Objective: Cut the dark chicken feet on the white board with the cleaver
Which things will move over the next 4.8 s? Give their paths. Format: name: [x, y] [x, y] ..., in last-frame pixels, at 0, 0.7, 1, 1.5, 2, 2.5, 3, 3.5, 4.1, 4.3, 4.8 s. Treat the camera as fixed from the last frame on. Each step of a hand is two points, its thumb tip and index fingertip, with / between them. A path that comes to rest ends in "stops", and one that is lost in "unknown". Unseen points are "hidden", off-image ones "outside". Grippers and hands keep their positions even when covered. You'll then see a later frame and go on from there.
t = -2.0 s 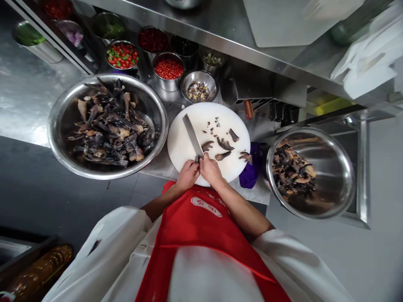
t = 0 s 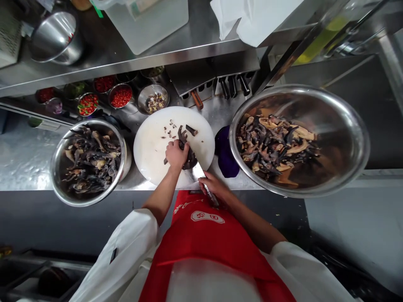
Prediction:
steel cleaver: [199, 172] [231, 158] [332, 159] [318, 139] [258, 158] [265, 157] [306, 169] [274, 153] [210, 150] [193, 143] [166, 138]
bunch of chopped chicken foot pieces: [186, 153] [241, 123] [290, 146] hidden hidden hidden hidden hidden hidden hidden hidden
short dark chicken shank piece: [191, 130] [191, 130] [191, 130] [191, 130] [198, 138] hidden hidden hidden hidden hidden hidden
small pile of claw trimmings: [169, 130] [169, 130] [169, 130] [169, 130] [169, 130] [169, 130] [169, 130] [169, 130] [174, 138] [167, 139] [159, 124]
left hand: [187, 143]/[180, 142] [241, 124]/[235, 119] [280, 144]/[278, 134] [182, 183]/[186, 175] [198, 139]/[200, 138] [220, 117]/[223, 117] [234, 135]/[231, 133] unknown
right hand: [199, 180]/[200, 180] [229, 170]/[231, 172] [290, 183]/[295, 188] [290, 168]/[299, 171] [251, 186]/[255, 192] [254, 182]/[257, 187] [281, 189]/[288, 195] [260, 183]/[260, 189] [214, 166]/[217, 167] [198, 158]/[202, 161] [166, 149]/[171, 151]

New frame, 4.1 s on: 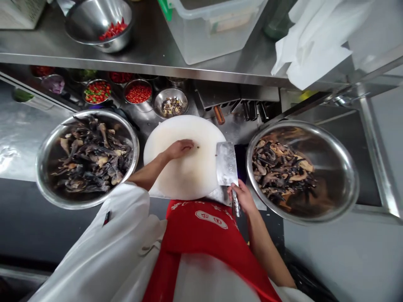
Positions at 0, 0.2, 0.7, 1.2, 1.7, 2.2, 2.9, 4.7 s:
steel cleaver: [227, 166] [211, 156] [185, 147] [193, 150] [193, 158] [192, 158] [197, 160] [181, 150]
small pile of claw trimmings: [191, 148] [184, 148] [178, 130] hidden hidden hidden hidden hidden
black chicken foot: hidden hidden hidden hidden hidden [111, 149] [166, 153] [165, 152]
left hand: [188, 148]/[194, 148] [174, 147]/[178, 143] [178, 125]/[180, 122] unknown
right hand: [231, 183]/[232, 185] [216, 173]/[218, 176] [185, 158]/[188, 161] [195, 166]/[199, 171] [195, 175]/[200, 178] [194, 175]/[199, 177] [199, 189]/[200, 173] [194, 168]/[197, 167]

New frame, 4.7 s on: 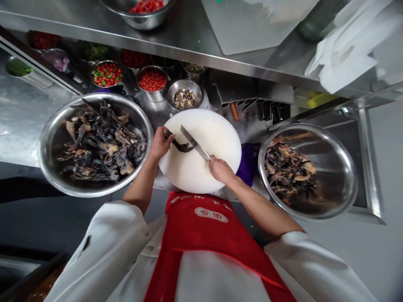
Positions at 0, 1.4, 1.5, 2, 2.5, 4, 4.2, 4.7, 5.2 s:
steel cleaver: [195, 143] [207, 170] [205, 167] [203, 160] [205, 140] [197, 147] [202, 152] [197, 121] [175, 139]
black chicken foot: [180, 145] [187, 158] [187, 154] [187, 151] [186, 163] [179, 165] [172, 162] [183, 146] [183, 146]
left hand: [173, 136]/[168, 132] [181, 169]/[184, 164] [188, 170]/[191, 165] [184, 166]/[185, 161] [179, 144]/[178, 145] [174, 163]/[171, 161] [161, 154]/[158, 150] [178, 162]/[176, 159] [179, 161]/[178, 157]
right hand: [209, 162]/[210, 161] [221, 192]/[221, 192] [220, 192]/[219, 191] [217, 184]/[216, 183] [211, 167]/[210, 166] [211, 167]/[208, 168] [215, 169]/[213, 171] [206, 161]/[204, 155] [192, 158]/[190, 156]

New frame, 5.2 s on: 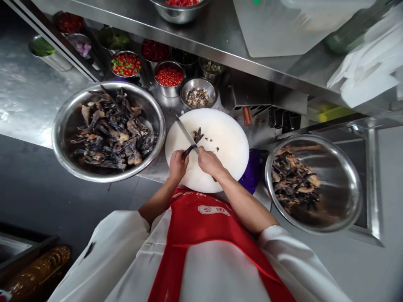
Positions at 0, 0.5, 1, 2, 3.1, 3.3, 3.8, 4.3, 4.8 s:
steel cleaver: [187, 134] [190, 135] [184, 128] [199, 161] [211, 156] [213, 166] [211, 162] [215, 156] [204, 153]
black chicken foot: [193, 143] [192, 140] [206, 133] stops
grey-brown chicken foot: hidden hidden hidden [122, 99] [205, 168] stops
dark chicken shank piece with pale end: hidden hidden [187, 150] [187, 135] stops
left hand: [187, 156]/[186, 153] [187, 152]/[188, 149] [188, 154]/[188, 149] [129, 107]/[131, 115] [215, 184]/[206, 183] [212, 182]/[205, 182] [202, 175]/[198, 177] [199, 178]/[200, 179] [212, 176]/[209, 180]
right hand: [202, 156]/[200, 153] [200, 152]/[201, 150] [195, 147]/[196, 147] [211, 180]/[210, 182] [223, 183]/[222, 184] [229, 188]/[228, 189] [226, 181]/[226, 182] [226, 183]/[223, 183] [211, 179]/[209, 176]

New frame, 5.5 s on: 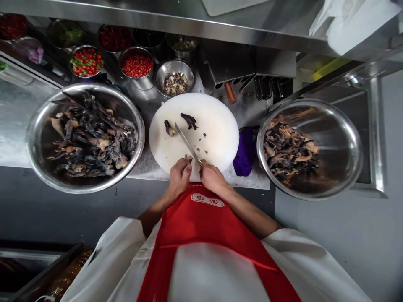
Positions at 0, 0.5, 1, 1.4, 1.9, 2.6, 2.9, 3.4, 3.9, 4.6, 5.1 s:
steel cleaver: [188, 144] [197, 139] [173, 134] [173, 142] [180, 152] [176, 161] [184, 148] [194, 165] [191, 135] [165, 144] [168, 146]
grey-brown chicken foot: [188, 160] [181, 158] [178, 163] [177, 167] [183, 182] [186, 182] [182, 183] [169, 177] [183, 153] [180, 151] [178, 162]
left hand: [189, 165]/[190, 171] [163, 146]/[163, 149] unknown
right hand: [203, 170]/[200, 167] [210, 169]/[208, 168] [189, 159]/[188, 157] [187, 166]/[187, 166] [196, 174]/[197, 176] [194, 182]/[195, 181] [201, 168]/[201, 167] [215, 175]/[221, 178] [207, 163]/[206, 162] [185, 166]/[185, 165] [187, 167]/[187, 166]

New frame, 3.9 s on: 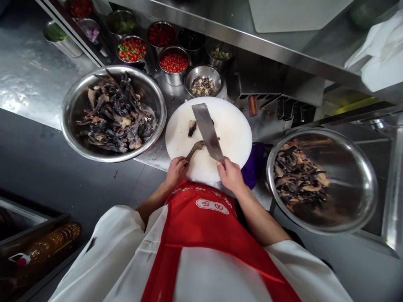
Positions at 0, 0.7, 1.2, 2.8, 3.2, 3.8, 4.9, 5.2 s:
steel cleaver: [208, 133] [179, 136] [181, 139] [244, 155] [247, 164] [262, 172] hidden hidden
black chicken foot: [208, 121] [208, 121] [208, 121] [213, 119] [220, 118] [335, 150] hidden hidden
grey-brown chicken foot: [195, 149] [193, 146] [188, 156] hidden hidden hidden hidden hidden
dark chicken shank piece with pale end: [192, 128] [192, 128] [192, 128] [214, 107] [225, 107] [309, 164] hidden hidden
left hand: [188, 165]/[188, 162] [187, 165]/[188, 162] [188, 165]/[188, 162] [205, 120]/[214, 112] [215, 120]/[219, 117] [319, 159]/[326, 151] [239, 219]/[237, 220] [243, 220]/[244, 221]
right hand: [217, 163]/[216, 163] [194, 161]/[194, 160] [195, 162]/[195, 162] [216, 173]/[215, 176] [216, 182]/[227, 171] [221, 178]/[224, 171] unknown

